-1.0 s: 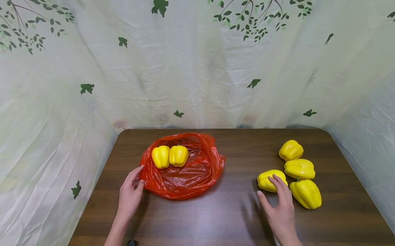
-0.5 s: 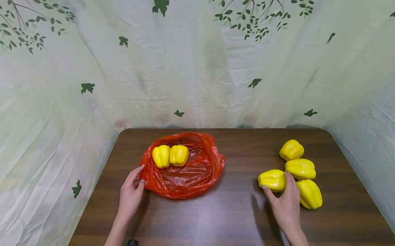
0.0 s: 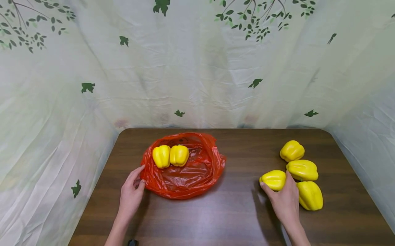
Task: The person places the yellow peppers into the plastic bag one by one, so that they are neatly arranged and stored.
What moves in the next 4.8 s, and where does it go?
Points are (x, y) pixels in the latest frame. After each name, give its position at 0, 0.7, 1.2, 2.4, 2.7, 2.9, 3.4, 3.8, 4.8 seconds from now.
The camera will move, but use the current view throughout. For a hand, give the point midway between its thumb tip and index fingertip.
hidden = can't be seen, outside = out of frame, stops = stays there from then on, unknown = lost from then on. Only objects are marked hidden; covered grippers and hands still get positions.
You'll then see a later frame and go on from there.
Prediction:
yellow bell pepper: (273, 180) (272, 180) (270, 180) (247, 170) (238, 170) (233, 168) (216, 165) (203, 156) (193, 148)
right hand: (269, 176) (267, 179) (263, 179) (242, 172) (233, 172) (228, 171) (212, 166) (199, 157) (189, 148)

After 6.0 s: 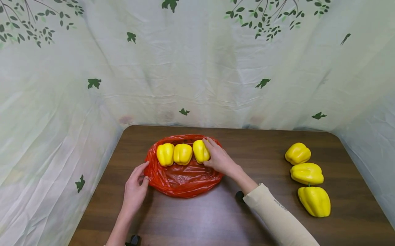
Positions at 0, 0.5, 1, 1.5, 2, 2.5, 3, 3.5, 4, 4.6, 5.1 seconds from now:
yellow bell pepper: (315, 202) (315, 202) (315, 202) (315, 202) (315, 202) (315, 202) (315, 202) (315, 202) (314, 201) (305, 201) (289, 192)
right hand: (197, 150) (199, 150) (205, 152) (222, 161) (251, 172) (275, 186) (298, 191) (317, 191) (314, 191) (304, 192) (286, 186)

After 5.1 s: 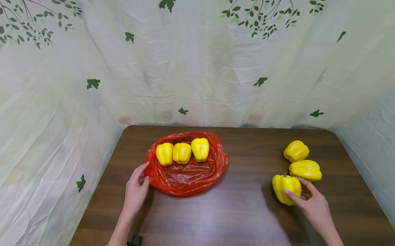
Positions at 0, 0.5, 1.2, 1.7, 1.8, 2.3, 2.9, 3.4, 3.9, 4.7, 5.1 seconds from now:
yellow bell pepper: (287, 189) (267, 183) (245, 180) (227, 176) (223, 175) (202, 173) (187, 172) (178, 172) (173, 176) (168, 177) (168, 176)
right hand: (285, 183) (265, 177) (243, 176) (225, 173) (221, 173) (201, 171) (185, 170) (174, 168) (168, 169) stops

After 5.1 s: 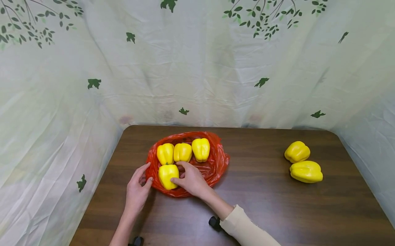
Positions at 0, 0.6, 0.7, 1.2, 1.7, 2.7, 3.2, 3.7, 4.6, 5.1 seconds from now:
right hand: (168, 171) (175, 169) (177, 168) (194, 167) (208, 169) (258, 171) (289, 170) (306, 167) (307, 166) (302, 169)

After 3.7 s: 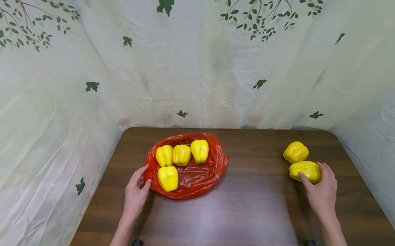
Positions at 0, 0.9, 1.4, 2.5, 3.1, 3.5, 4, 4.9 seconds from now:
yellow bell pepper: (305, 172) (304, 171) (299, 174) (270, 169) (252, 166) (240, 165) (225, 167) (194, 169)
right hand: (304, 168) (305, 167) (300, 170) (268, 163) (249, 160) (236, 159) (220, 161) (186, 165)

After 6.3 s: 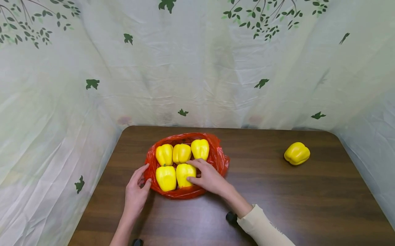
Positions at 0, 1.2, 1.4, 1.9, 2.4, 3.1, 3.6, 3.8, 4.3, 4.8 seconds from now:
right hand: (180, 170) (195, 173) (200, 173) (214, 173) (231, 171) (265, 163) (284, 155) (288, 151) (294, 146) (293, 149)

